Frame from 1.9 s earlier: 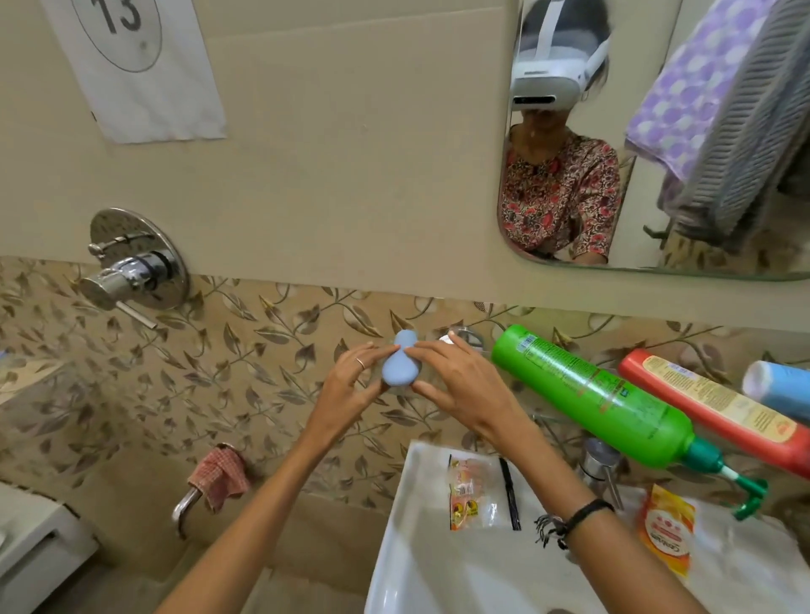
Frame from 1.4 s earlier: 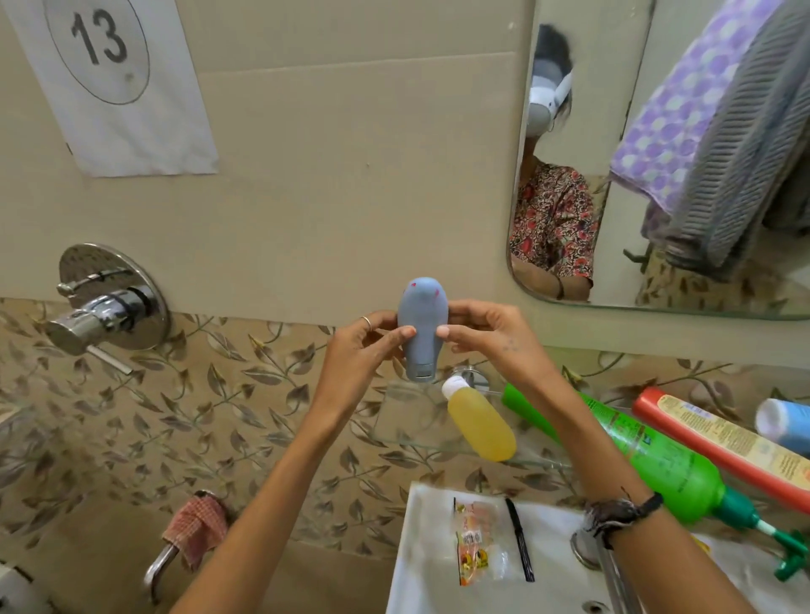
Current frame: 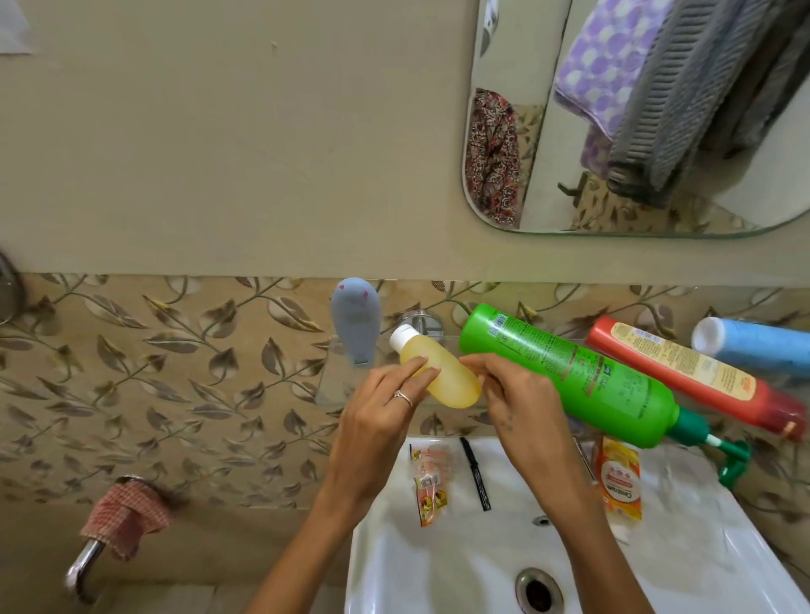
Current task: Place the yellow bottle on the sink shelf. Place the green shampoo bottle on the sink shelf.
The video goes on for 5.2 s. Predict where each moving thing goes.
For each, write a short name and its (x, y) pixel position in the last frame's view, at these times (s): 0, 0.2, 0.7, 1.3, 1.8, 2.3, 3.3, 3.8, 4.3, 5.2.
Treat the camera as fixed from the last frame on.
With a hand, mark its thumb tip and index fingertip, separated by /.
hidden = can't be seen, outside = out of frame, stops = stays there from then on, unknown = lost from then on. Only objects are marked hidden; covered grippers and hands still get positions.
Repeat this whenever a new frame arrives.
small yellow squeeze bottle: (439, 370) (441, 369) (449, 322) (440, 328) (432, 331) stops
green shampoo pump bottle: (580, 379) (580, 379) (580, 379) (580, 379) (580, 379) (580, 379) (579, 375) (664, 315) (744, 252) (605, 280)
left hand: (420, 397)/(431, 365) (417, 400)/(439, 354) (423, 291)/(441, 279) (411, 304)/(423, 289) (405, 307)/(407, 291) (531, 399)/(529, 392) (580, 410)/(611, 352) (711, 317)/(697, 271) (780, 182)/(747, 135) (609, 426)/(543, 266)
right hand: (488, 381)/(457, 354) (494, 388)/(458, 351) (469, 301)/(463, 264) (467, 301)/(455, 279) (458, 305)/(445, 290) (532, 412)/(525, 423) (639, 428)/(657, 426) (681, 330)/(678, 296) (736, 301)/(705, 257) (624, 352)/(604, 266)

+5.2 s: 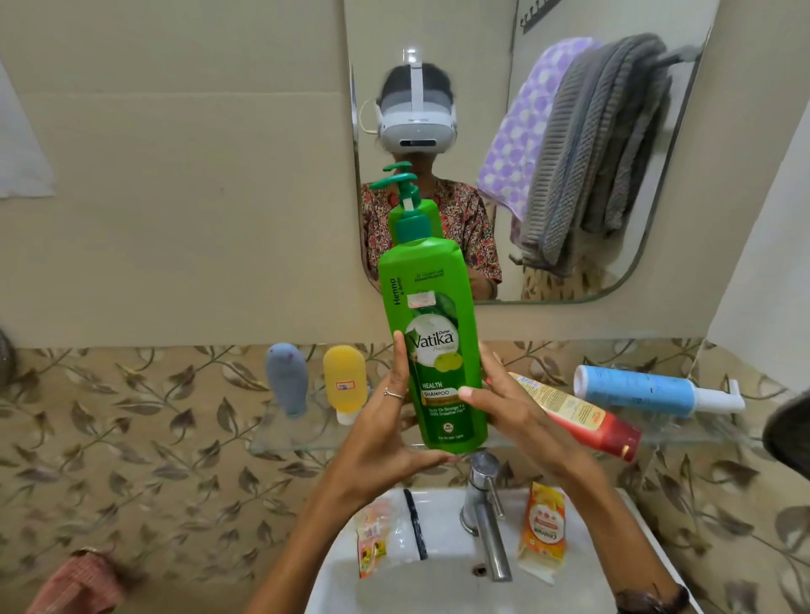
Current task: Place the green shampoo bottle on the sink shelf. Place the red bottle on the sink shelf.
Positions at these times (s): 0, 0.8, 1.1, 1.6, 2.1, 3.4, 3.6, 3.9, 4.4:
green shampoo pump bottle: (433, 337) (413, 350) stops
red bottle: (572, 413) (572, 413) (572, 413) (572, 413) (554, 408) (526, 430) (532, 431) (562, 394) (554, 341)
left hand: (460, 449)/(399, 328) (422, 436)/(376, 353) (404, 425)/(374, 350) (414, 431)/(405, 375) (575, 450)/(589, 410) (496, 464)/(503, 435) (502, 453)/(503, 429) (520, 399)/(526, 375) (551, 417)/(535, 326)
right hand: (455, 388)/(446, 327) (427, 401)/(432, 352) (421, 391)/(427, 346) (461, 399)/(466, 369) (598, 458)/(625, 451) (548, 457)/(553, 414) (544, 455)/(555, 410) (561, 405)/(573, 392) (571, 331)/(561, 317)

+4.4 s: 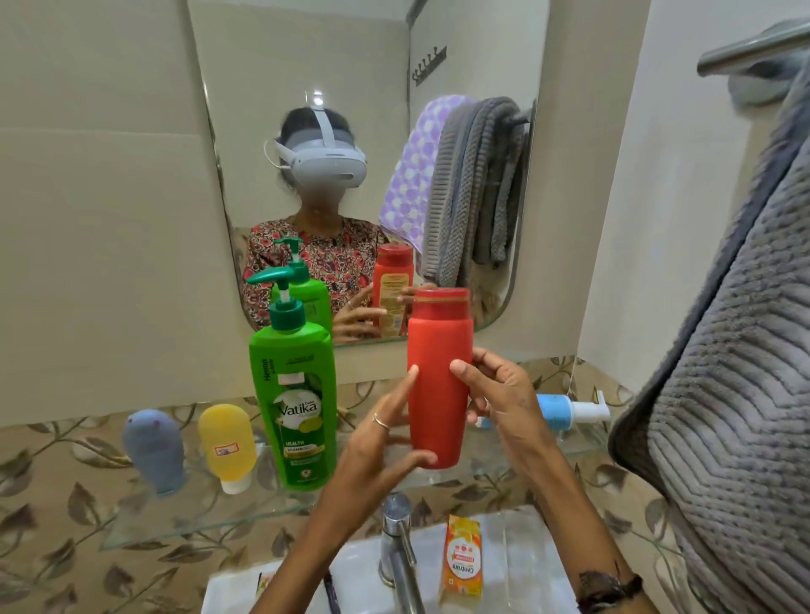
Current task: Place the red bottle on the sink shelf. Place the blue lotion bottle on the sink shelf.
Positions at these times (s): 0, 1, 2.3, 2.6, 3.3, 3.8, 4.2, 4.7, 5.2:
red bottle: (439, 377) (389, 397) stops
blue lotion bottle with white pump: (554, 411) (554, 411) (544, 409) (536, 407) (496, 369) (485, 368) (483, 390) (458, 393) (462, 385)
left hand: (440, 454)/(416, 366) (371, 472)/(365, 401) (522, 396)/(515, 388) (513, 406)/(507, 387) (488, 397)/(477, 360) (468, 400)/(461, 361) (465, 422)/(465, 388) (446, 428)/(432, 395) (458, 424)/(445, 393)
right hand: (451, 367)/(443, 352) (394, 432)/(398, 381) (522, 426)/(525, 421) (513, 424)/(521, 418) (510, 386)/(513, 370) (484, 415)/(505, 367) (474, 429)/(492, 391) (456, 432)/(468, 394) (457, 426)/(463, 384)

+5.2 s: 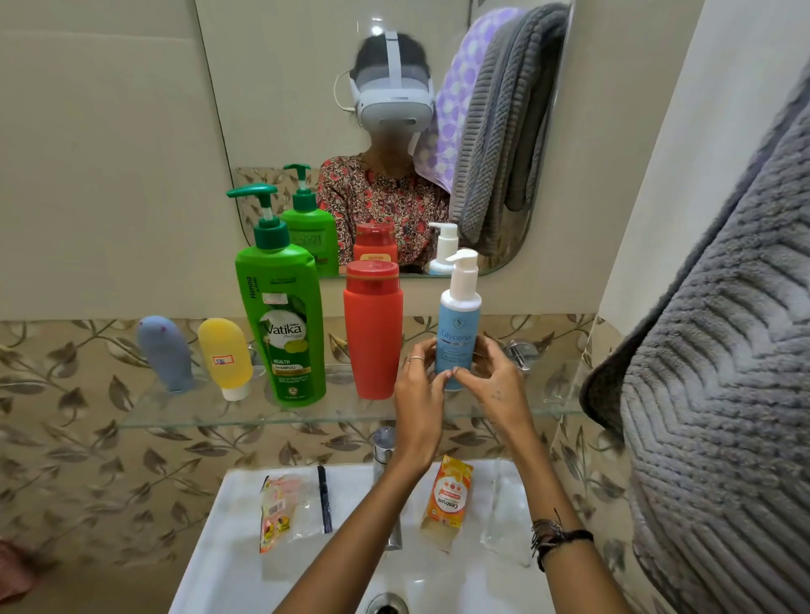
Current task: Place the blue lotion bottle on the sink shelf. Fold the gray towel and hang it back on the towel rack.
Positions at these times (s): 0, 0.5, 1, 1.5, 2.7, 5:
gray ribbed towel: (721, 354) (721, 354) (721, 354) (721, 354) outside hidden
left hand: (448, 368)/(439, 336) (457, 368)/(446, 341) (457, 392)/(453, 366) (415, 418)/(413, 347) unknown
right hand: (448, 369)/(462, 330) (457, 372)/(472, 333) (468, 380)/(494, 340) (414, 404)/(454, 333) unknown

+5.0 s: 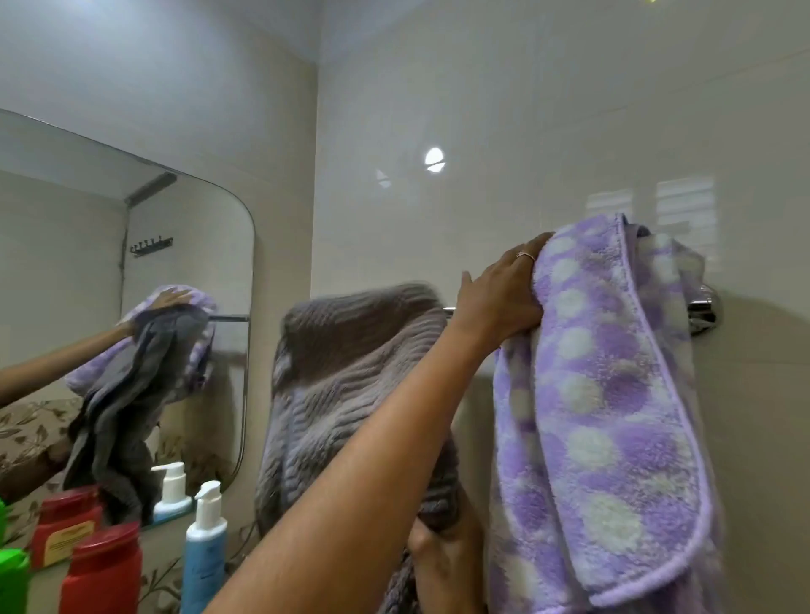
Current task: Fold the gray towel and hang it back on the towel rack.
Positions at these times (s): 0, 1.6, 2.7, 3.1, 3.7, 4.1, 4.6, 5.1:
left hand: (568, 300)/(552, 230) outside outside outside outside outside outside outside

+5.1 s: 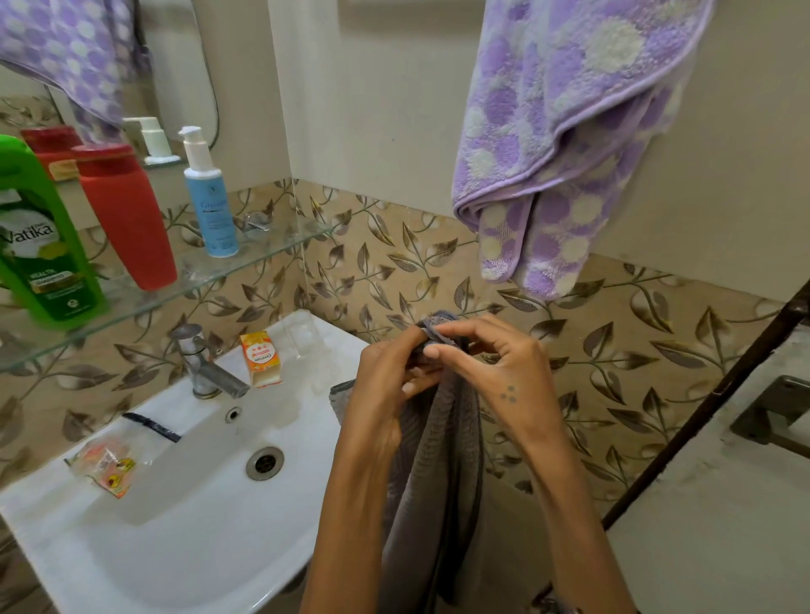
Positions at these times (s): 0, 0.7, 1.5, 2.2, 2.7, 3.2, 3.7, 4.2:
gray ribbed towel: (430, 468) (418, 495) (430, 478) (451, 463) (433, 464) (418, 468) (435, 461) (432, 475)
left hand: (431, 332)/(451, 342) (410, 334)/(427, 345) (448, 381)/(425, 371) (428, 401)/(434, 406) (415, 354)/(412, 343) (438, 377)/(428, 341) (345, 379)/(347, 357) (334, 369)/(320, 366)
right hand: (428, 347)/(429, 323) (409, 359)/(409, 328) (469, 338)/(465, 319) (509, 336)/(507, 314) (483, 353)/(500, 298) (473, 353)/(463, 326) (496, 354)/(493, 326) (489, 366)/(488, 338)

